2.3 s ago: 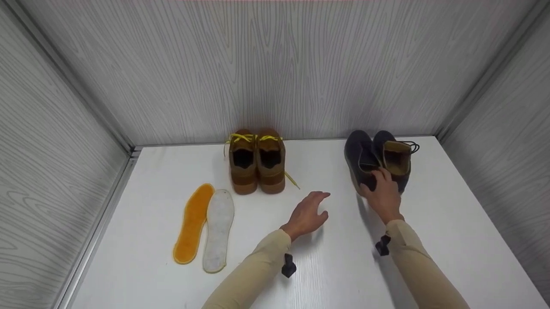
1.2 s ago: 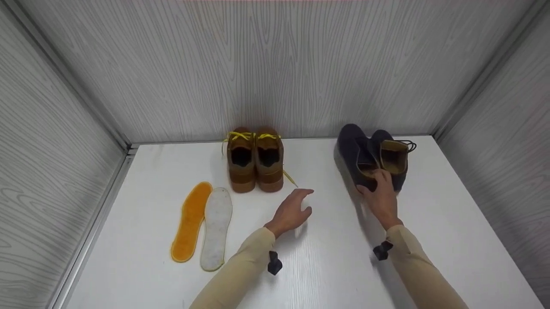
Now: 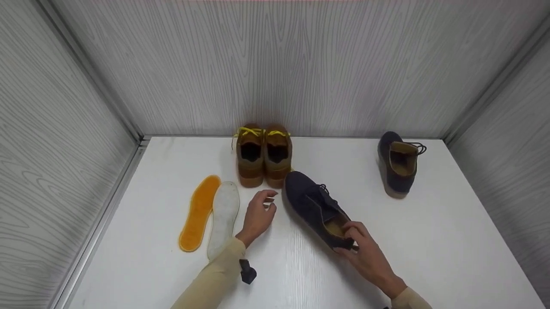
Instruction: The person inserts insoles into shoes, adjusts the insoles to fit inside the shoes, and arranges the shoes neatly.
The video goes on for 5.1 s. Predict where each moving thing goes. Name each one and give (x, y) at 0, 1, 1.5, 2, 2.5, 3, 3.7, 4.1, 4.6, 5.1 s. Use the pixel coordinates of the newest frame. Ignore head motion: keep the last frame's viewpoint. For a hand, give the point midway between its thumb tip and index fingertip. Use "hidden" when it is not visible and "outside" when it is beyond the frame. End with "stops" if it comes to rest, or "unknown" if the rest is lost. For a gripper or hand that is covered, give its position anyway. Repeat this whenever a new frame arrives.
navy blue shoe: (318, 211) (306, 227) stops
left hand: (272, 195) (275, 194) (310, 215) (308, 223) (308, 215) (298, 197) (282, 194) (281, 194) (278, 195) (280, 205)
right hand: (335, 242) (324, 234) (325, 221) (324, 225) (325, 225) (326, 224) (325, 225) (325, 225) (325, 226) (323, 217)

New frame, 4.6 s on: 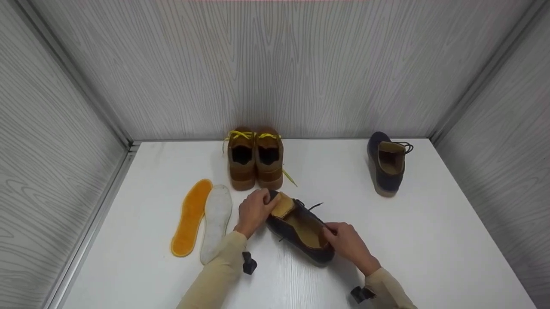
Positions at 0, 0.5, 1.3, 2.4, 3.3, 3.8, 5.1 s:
left hand: (270, 196) (272, 207) (291, 237) (280, 212) (186, 211) (191, 216) (188, 218)
right hand: (317, 226) (314, 217) (309, 215) (302, 230) (300, 235) stops

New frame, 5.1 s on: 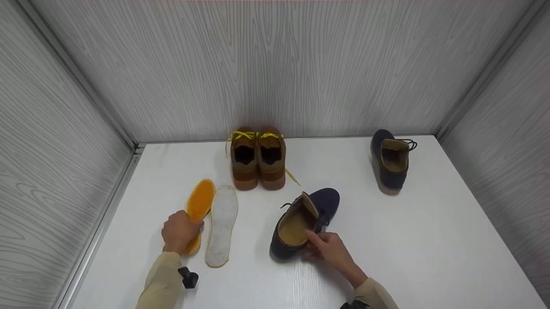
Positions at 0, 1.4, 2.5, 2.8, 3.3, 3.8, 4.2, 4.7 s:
orange insole: (197, 215) (255, 236) (293, 227) (300, 221) hidden hidden hidden hidden
left hand: (192, 218) (246, 235) (280, 231) (286, 224) (299, 221) (302, 220) (302, 221) (297, 230)

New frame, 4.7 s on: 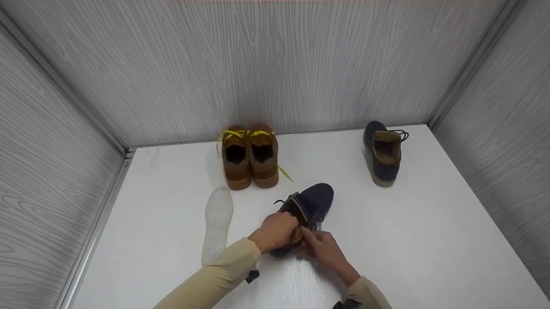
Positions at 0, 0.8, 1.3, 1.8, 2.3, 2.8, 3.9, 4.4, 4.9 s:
right hand: (297, 233) (297, 232) (301, 231) (306, 227) (312, 218) (303, 204) stops

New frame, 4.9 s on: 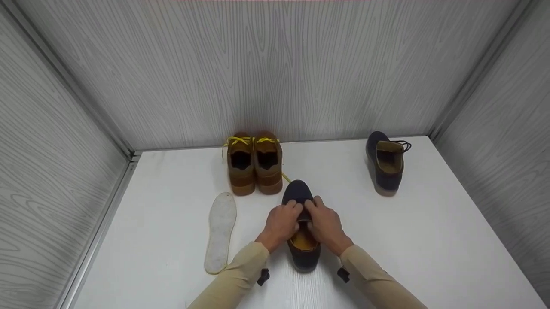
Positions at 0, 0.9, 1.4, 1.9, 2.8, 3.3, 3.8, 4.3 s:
navy blue shoe: (302, 226) (301, 224) (305, 211) (301, 180) (298, 163) stops
orange insole: (302, 238) (302, 238) (306, 223) (301, 189) (299, 171) stops
left hand: (294, 211) (284, 237) (296, 227) (291, 195) (291, 182) (290, 179) (291, 180) (296, 191)
right hand: (305, 209) (313, 239) (308, 227) (304, 195) (301, 175) (301, 171) (301, 174) (321, 180)

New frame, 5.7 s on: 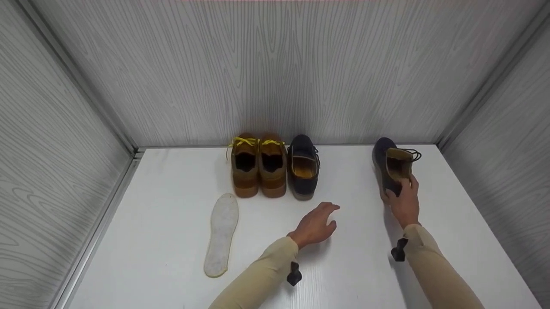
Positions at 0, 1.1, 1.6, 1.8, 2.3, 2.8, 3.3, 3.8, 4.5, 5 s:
navy blue shoe: (393, 169) (366, 183) (333, 205) (321, 216) (304, 234) stops
left hand: (333, 210) (300, 207) (278, 214) (268, 218) (257, 226) (272, 217) (305, 214) (296, 213) (277, 211) (278, 211)
right hand: (389, 180) (378, 215) (356, 237) (347, 244) (335, 256) (328, 248) (325, 227) (324, 231) stops

